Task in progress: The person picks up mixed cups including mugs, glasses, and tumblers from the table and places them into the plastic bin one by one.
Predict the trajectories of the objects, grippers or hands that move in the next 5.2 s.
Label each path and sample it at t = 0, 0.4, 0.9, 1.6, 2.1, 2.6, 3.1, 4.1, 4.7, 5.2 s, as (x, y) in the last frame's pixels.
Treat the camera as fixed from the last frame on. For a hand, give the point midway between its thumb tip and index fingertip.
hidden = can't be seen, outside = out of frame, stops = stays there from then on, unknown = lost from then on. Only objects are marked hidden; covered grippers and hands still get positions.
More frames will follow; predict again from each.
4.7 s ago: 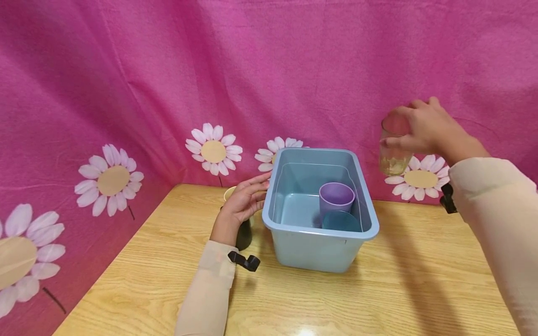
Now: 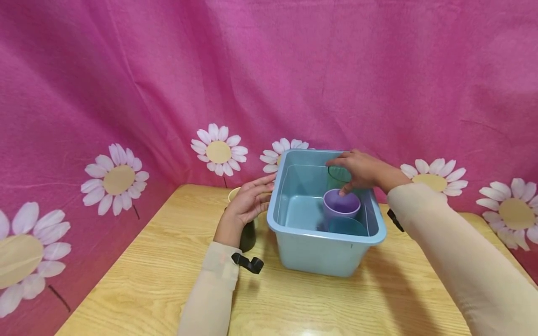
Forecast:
right hand: (334, 180) (332, 182) (331, 183) (330, 182) (330, 183) (330, 181) (334, 175) (368, 170) (382, 181) (376, 187)

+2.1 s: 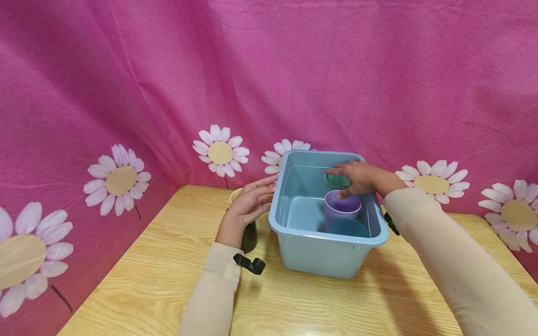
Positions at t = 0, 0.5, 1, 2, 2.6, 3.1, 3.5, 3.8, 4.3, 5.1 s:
left hand: (280, 181) (280, 181) (280, 180) (280, 180) (280, 181) (280, 181) (280, 180) (280, 180) (280, 180) (269, 177)
right hand: (332, 184) (332, 182) (336, 176) (370, 171) (383, 182) (378, 188) (377, 190) (376, 193) stops

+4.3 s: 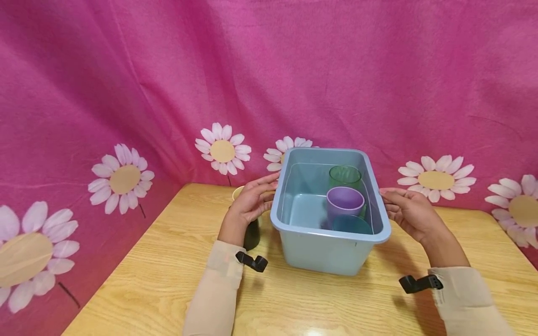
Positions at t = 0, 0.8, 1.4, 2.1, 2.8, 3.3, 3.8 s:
black mug: (250, 233) (250, 233) (250, 233) (249, 232) (249, 232) (246, 233) (243, 225)
left hand: (282, 178) (271, 175) (269, 195) (261, 212) (262, 218) (260, 219) (257, 212)

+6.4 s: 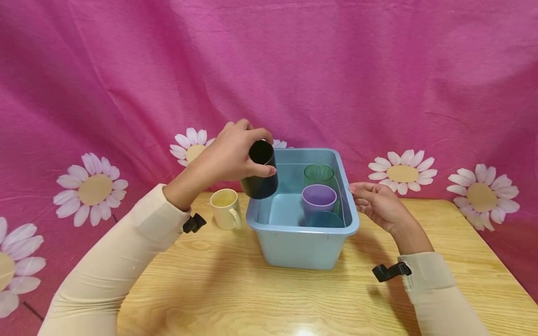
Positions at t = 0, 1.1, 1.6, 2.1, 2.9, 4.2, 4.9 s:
black mug: (260, 171) (282, 192) (286, 203) (289, 209) (293, 211) (292, 218) (290, 219)
left hand: (276, 159) (297, 180) (302, 192) (304, 200) (306, 209) (302, 219) (300, 220)

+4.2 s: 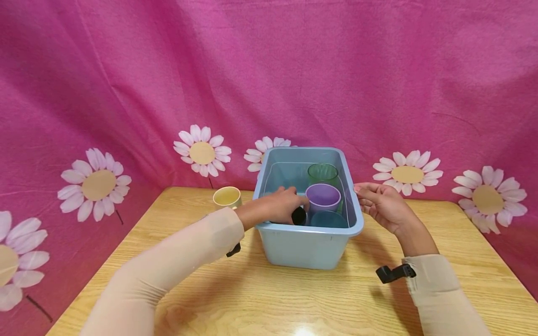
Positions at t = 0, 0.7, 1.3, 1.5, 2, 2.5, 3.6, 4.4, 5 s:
left hand: (305, 219) (303, 220) (306, 217) (305, 213) (302, 195) (286, 179) (247, 181) (240, 196) (239, 203)

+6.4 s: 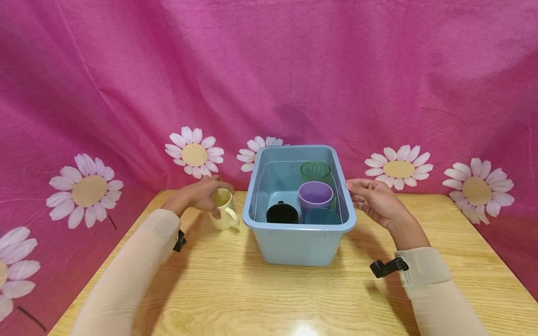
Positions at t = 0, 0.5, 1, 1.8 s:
pale yellow mug: (223, 209) (221, 204) (216, 193) (214, 172)
left hand: (231, 204) (229, 199) (224, 189) (223, 168)

